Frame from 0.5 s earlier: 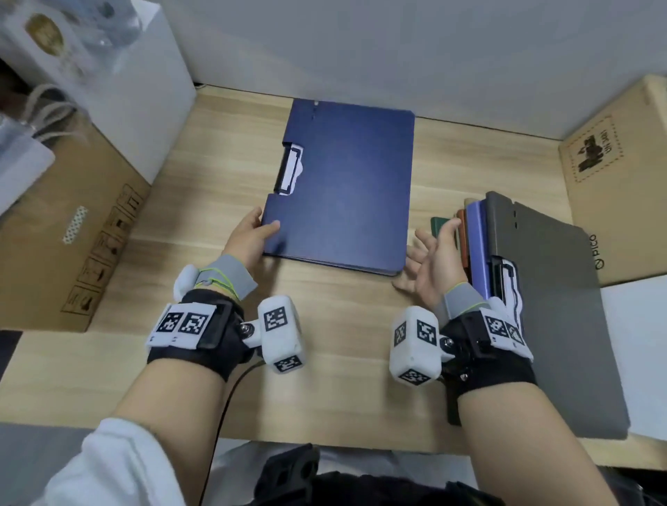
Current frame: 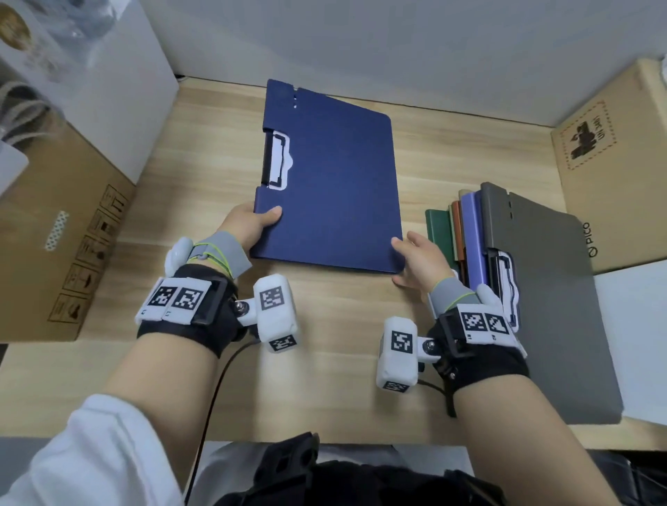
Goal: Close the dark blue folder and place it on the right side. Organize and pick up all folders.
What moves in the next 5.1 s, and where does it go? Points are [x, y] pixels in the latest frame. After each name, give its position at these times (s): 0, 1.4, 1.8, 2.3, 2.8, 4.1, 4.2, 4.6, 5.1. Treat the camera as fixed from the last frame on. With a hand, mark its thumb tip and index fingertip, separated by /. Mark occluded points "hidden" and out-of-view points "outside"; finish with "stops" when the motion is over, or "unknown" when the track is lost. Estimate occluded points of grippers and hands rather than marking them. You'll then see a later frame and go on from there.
dark blue folder: [331, 183] [535, 294] [531, 292] [523, 303] [532, 302] [491, 292] [488, 288] [476, 264] [555, 159]
stack of multicolored folders: [537, 297] [537, 297] [534, 305] [529, 312] [534, 310] [506, 304] [504, 300] [492, 276] [531, 220]
left hand: [283, 209]/[284, 211] [535, 282]/[461, 247] [537, 283]/[452, 257] [503, 298]/[475, 272] [524, 306]/[466, 275] [467, 293]/[458, 290] [461, 291]/[454, 288] [441, 257]/[430, 256] [457, 260]/[435, 241]
right hand: [394, 241]/[396, 241] [573, 314]/[573, 318] [578, 303]/[583, 307] [584, 301]/[557, 311] [607, 291]/[568, 314] [552, 273]/[529, 288] [551, 267]/[537, 284] [540, 251]/[525, 271] outside/[644, 159]

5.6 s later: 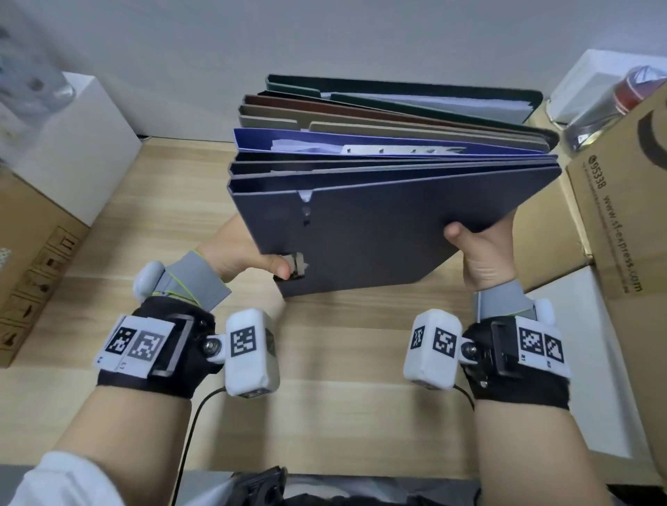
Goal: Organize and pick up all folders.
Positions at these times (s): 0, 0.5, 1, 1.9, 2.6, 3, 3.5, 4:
dark blue folder: [380, 232] [377, 213] [396, 235] [407, 251] [417, 228] [425, 254] stops
stack of multicolored folders: [386, 151] [380, 133] [402, 151] [414, 172] [417, 232] [419, 258] stops
left hand: [300, 268]/[307, 211] [316, 257]/[312, 235] [324, 297]/[320, 285] [331, 300]/[326, 287] [360, 279]/[342, 243] [406, 268]/[369, 253] [397, 271]/[353, 248] [398, 270]/[356, 246]
right hand: [443, 219]/[475, 174] [444, 192]/[468, 165] [428, 252]/[469, 205] [423, 279]/[440, 250] [444, 269]/[466, 238] [452, 270]/[462, 263] [431, 285]/[445, 240] [422, 350]/[415, 279]

